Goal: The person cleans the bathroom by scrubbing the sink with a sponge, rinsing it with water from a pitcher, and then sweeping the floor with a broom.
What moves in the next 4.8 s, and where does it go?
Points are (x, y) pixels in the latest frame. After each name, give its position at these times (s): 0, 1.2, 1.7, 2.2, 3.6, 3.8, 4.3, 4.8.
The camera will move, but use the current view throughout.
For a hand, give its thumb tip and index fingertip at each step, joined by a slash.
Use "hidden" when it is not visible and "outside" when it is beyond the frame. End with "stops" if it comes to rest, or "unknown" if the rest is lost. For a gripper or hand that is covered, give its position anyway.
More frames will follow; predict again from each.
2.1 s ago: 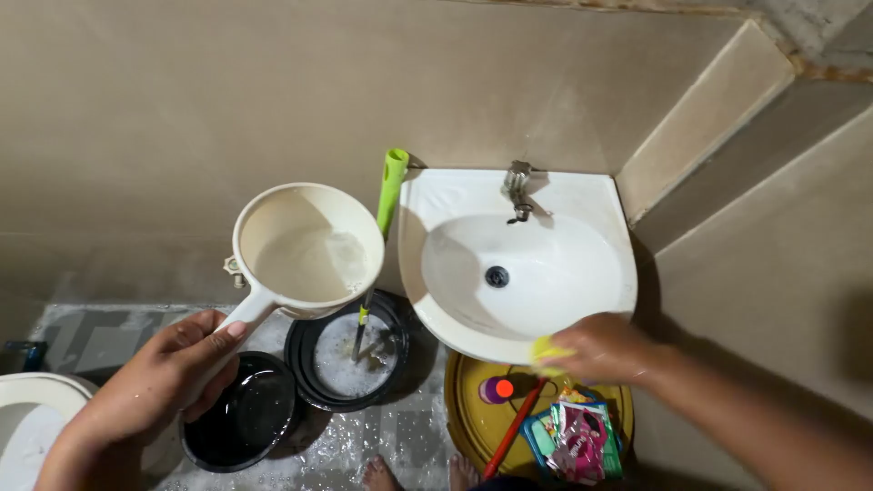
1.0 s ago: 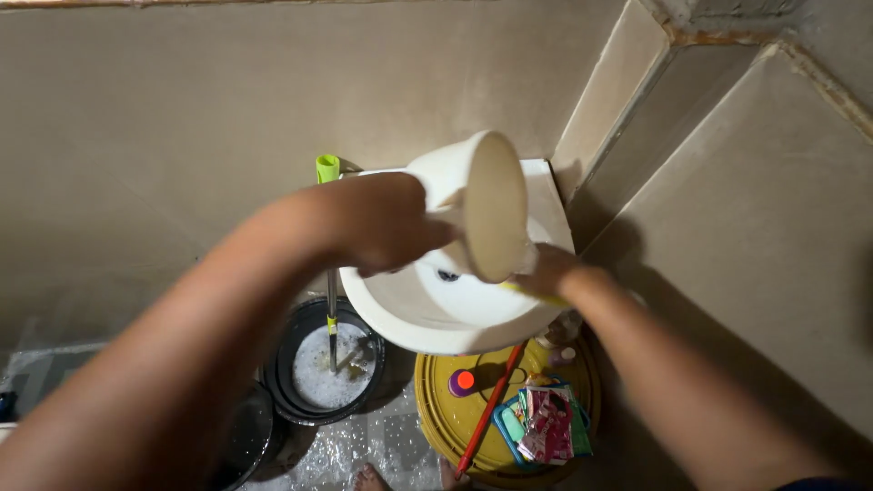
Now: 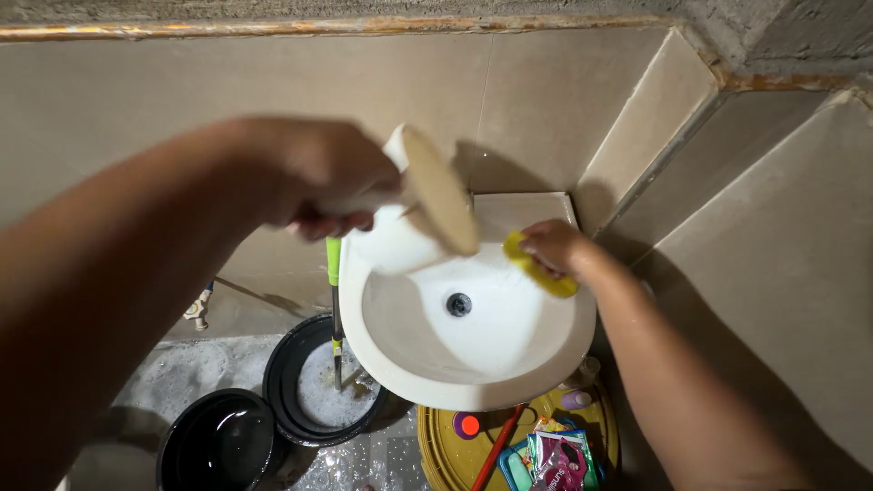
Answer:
white plastic water dipper: (420, 205) (332, 241) (335, 247) (330, 249) (408, 201) (392, 193) (265, 253) (304, 199)
yellow scrub brush: (539, 266) (525, 273) (499, 292) (498, 278) (520, 324) (520, 326) (528, 339) (549, 286)
left hand: (403, 187)/(383, 216) (259, 308)/(259, 332) (297, 314)/(282, 320) (292, 314)/(275, 320) (444, 196)/(421, 212) (388, 205)/(360, 224) (244, 253)/(200, 285) (256, 213)/(212, 279)
right hand: (524, 244)/(521, 239) (501, 259)/(508, 249) (501, 284)/(491, 226) (507, 275)/(492, 230) (505, 311)/(512, 270) (509, 313)/(514, 281) (512, 322)/(509, 300) (538, 268)/(544, 245)

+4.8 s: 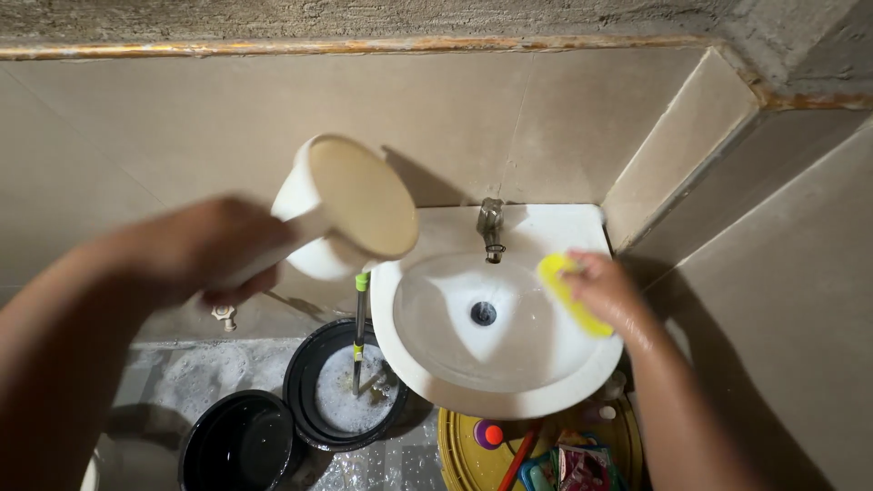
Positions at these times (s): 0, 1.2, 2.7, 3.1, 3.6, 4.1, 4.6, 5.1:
white plastic water dipper: (344, 209) (221, 284) (248, 321) (298, 271) (249, 349) (271, 300) (292, 276) (290, 279)
yellow scrub brush: (573, 295) (449, 290) (389, 295) (540, 360) (485, 360) (461, 331) (493, 300) (484, 297)
left hand: (299, 222)/(256, 286) (184, 368)/(205, 371) (184, 415)/(209, 420) (234, 356)/(252, 361) (203, 437)/(222, 446) (331, 315)/(340, 307) (384, 288)/(374, 281) (385, 290)/(372, 285)
right hand: (562, 277)/(567, 254) (442, 276)/(455, 271) (380, 298)/(394, 297) (534, 377)/(542, 363) (464, 358)/(469, 356) (463, 342)/(468, 342) (484, 322)/(482, 322) (474, 320)/(473, 319)

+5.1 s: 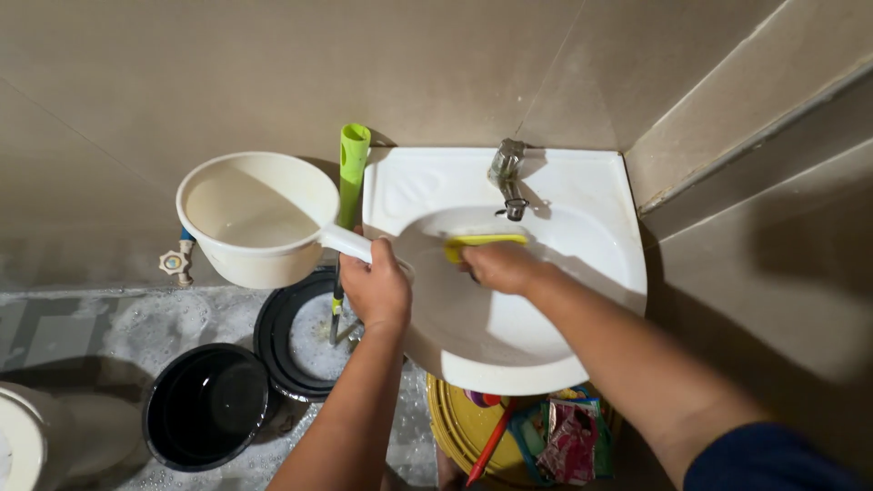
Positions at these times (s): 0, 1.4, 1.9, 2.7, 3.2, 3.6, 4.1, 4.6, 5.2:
white plastic water dipper: (261, 220) (272, 213) (266, 217) (276, 209) (283, 208) (280, 214) stops
yellow scrub brush: (486, 245) (567, 234) (552, 217) (492, 285) (475, 221) (471, 233) (475, 239) (451, 236) (448, 197)
left hand: (380, 238)/(362, 229) (386, 238)/(366, 228) (383, 239)/(364, 230) (389, 237)/(376, 240) (393, 240)/(382, 249) stops
right hand: (473, 270)/(471, 269) (564, 227)/(556, 231) (562, 183)/(557, 198) (493, 270)/(479, 279) (473, 212)/(463, 207) (479, 220)/(467, 224) (488, 213)/(475, 229) (466, 208)/(463, 220) (446, 182)/(453, 168)

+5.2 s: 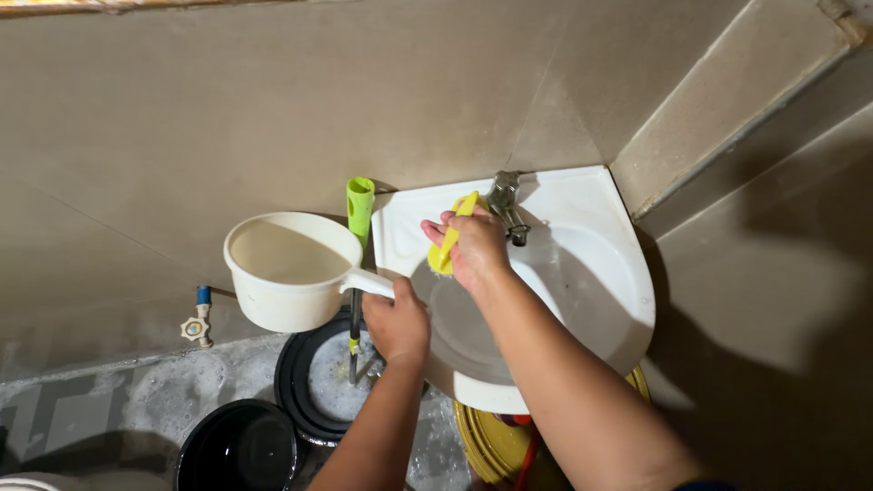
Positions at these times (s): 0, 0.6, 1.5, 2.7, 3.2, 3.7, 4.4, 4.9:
yellow scrub brush: (453, 233) (466, 299) (530, 187) (522, 195) (483, 182) (496, 196) (525, 187) (575, 175)
right hand: (449, 219)/(453, 205) (457, 289)/(449, 278) (507, 173)/(517, 181) (504, 218)/(527, 212) (452, 211)/(453, 213) (464, 218)/(463, 218) (530, 202)/(540, 201) (550, 153)/(560, 173)

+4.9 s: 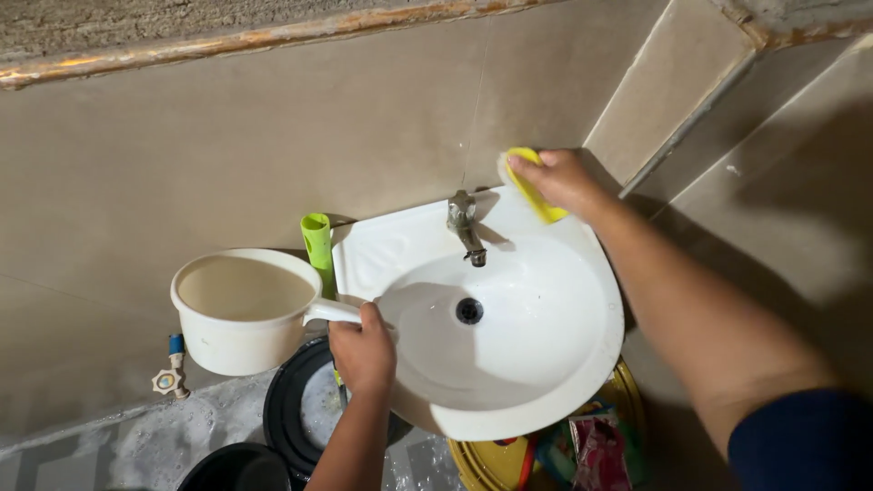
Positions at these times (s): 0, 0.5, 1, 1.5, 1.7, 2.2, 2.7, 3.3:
white plastic water dipper: (247, 310) (252, 311) (246, 310) (247, 311) (249, 308) (253, 306) (253, 309) (256, 383)
yellow scrub brush: (532, 184) (486, 193) (475, 205) (514, 216) (535, 193) (565, 217) (604, 305) (620, 319)
left hand: (369, 302)/(361, 314) (368, 304)/(363, 316) (366, 306)/(359, 316) (366, 306)/(360, 312) (369, 308)/(361, 313) (373, 305)/(367, 316) (368, 304)/(360, 312) (316, 431)/(331, 420)
right hand: (504, 165)/(519, 183) (455, 176)/(468, 191) (464, 183)/(471, 195) (510, 213)/(520, 212) (541, 186)/(553, 191) (557, 191)/(551, 202) (599, 267)/(595, 283) (605, 297)/(603, 308)

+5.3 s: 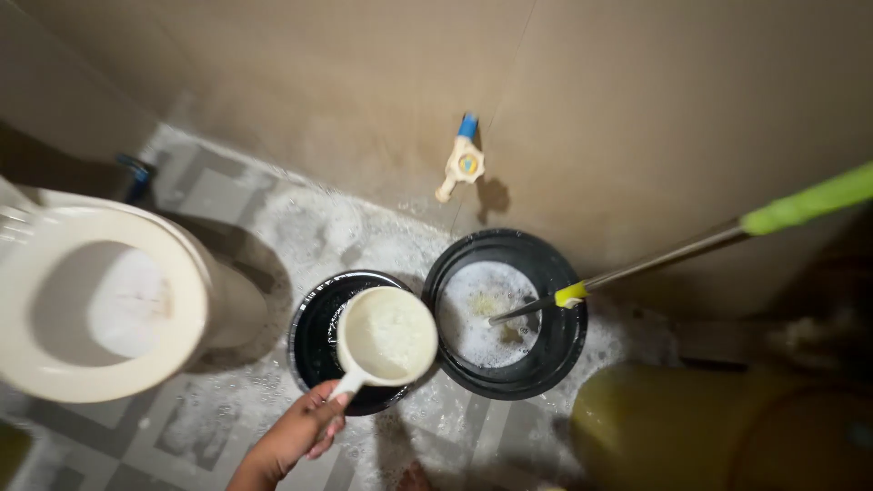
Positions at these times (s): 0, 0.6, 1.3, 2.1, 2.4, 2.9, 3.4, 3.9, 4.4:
white plastic water dipper: (386, 337) (677, 460) (683, 452) outside outside outside outside outside outside
yellow scrub brush: hidden (557, 388) outside outside stops
left hand: (347, 398)/(356, 395) outside outside outside outside outside outside outside outside
right hand: (525, 479)/(531, 474) (557, 401)/(556, 372) outside outside outside outside outside outside outside

